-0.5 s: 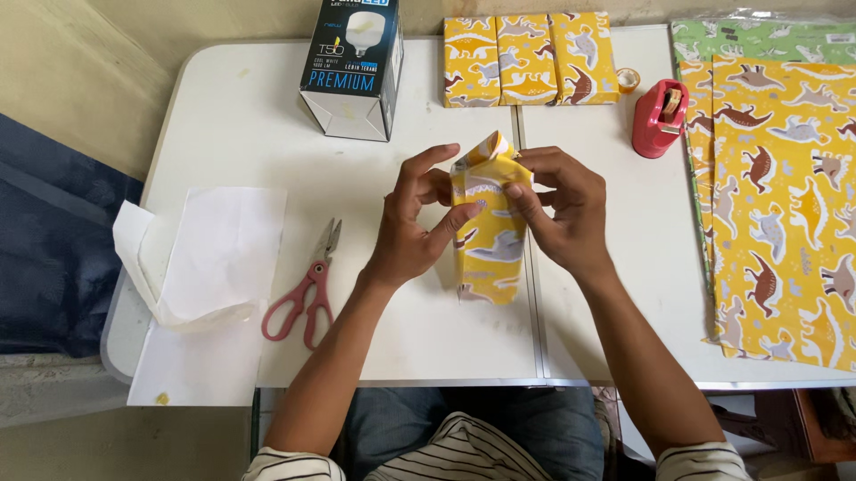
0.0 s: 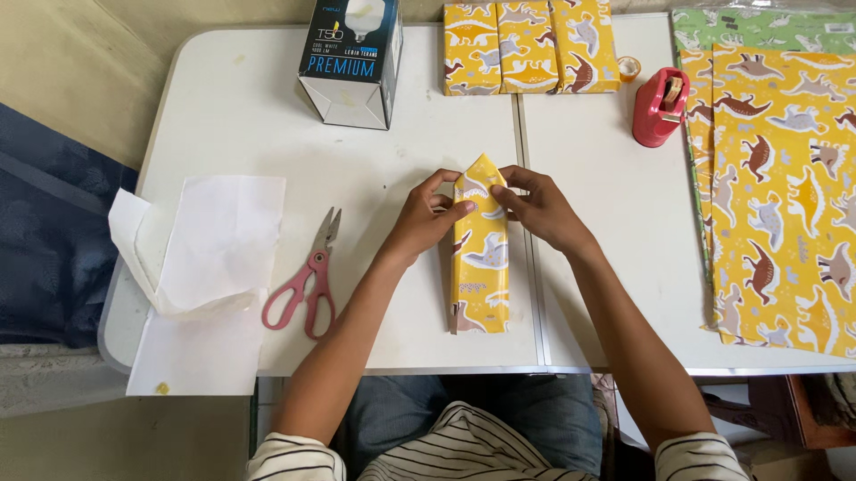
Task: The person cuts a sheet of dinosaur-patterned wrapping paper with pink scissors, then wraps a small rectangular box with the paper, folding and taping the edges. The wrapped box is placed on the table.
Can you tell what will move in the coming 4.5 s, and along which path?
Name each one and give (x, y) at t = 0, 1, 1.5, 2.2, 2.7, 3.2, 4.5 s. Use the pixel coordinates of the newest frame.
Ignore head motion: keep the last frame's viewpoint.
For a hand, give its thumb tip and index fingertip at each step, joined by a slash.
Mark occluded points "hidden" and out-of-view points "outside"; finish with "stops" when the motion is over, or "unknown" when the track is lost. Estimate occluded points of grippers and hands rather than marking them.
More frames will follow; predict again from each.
left hand: (474, 206)/(466, 181) (452, 196)/(459, 193) (457, 194)/(454, 189) (458, 189)/(461, 181) (463, 187)/(464, 179) (458, 193)/(462, 183) (445, 207)/(458, 202)
right hand: (494, 187)/(487, 185) (484, 194)/(493, 197) (483, 197)/(491, 197) (484, 187)/(484, 190) (482, 187)/(485, 181) (484, 190)/(483, 186) (488, 206)/(479, 193)

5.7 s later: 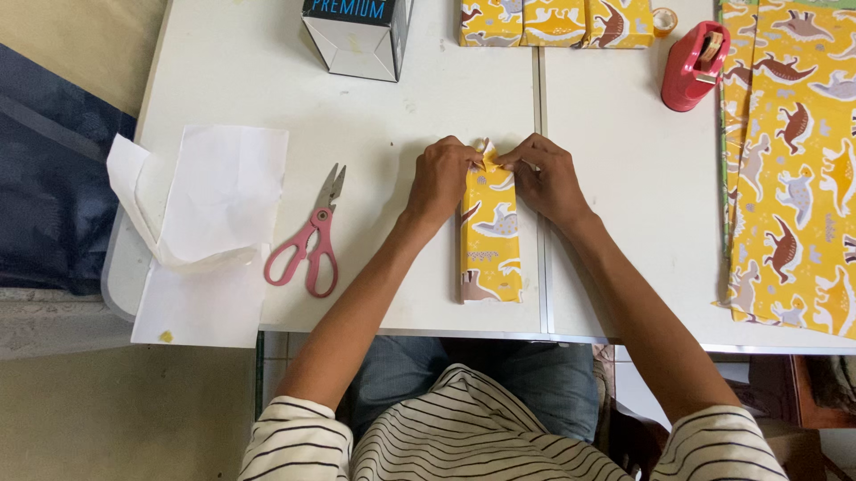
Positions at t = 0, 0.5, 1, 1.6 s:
left hand: (464, 158)/(477, 154) (458, 181)/(473, 168) (457, 198)/(470, 171) (463, 200)/(471, 173)
right hand: (514, 165)/(502, 160) (514, 190)/(484, 171) (505, 183)/(491, 168) (509, 196)/(480, 171)

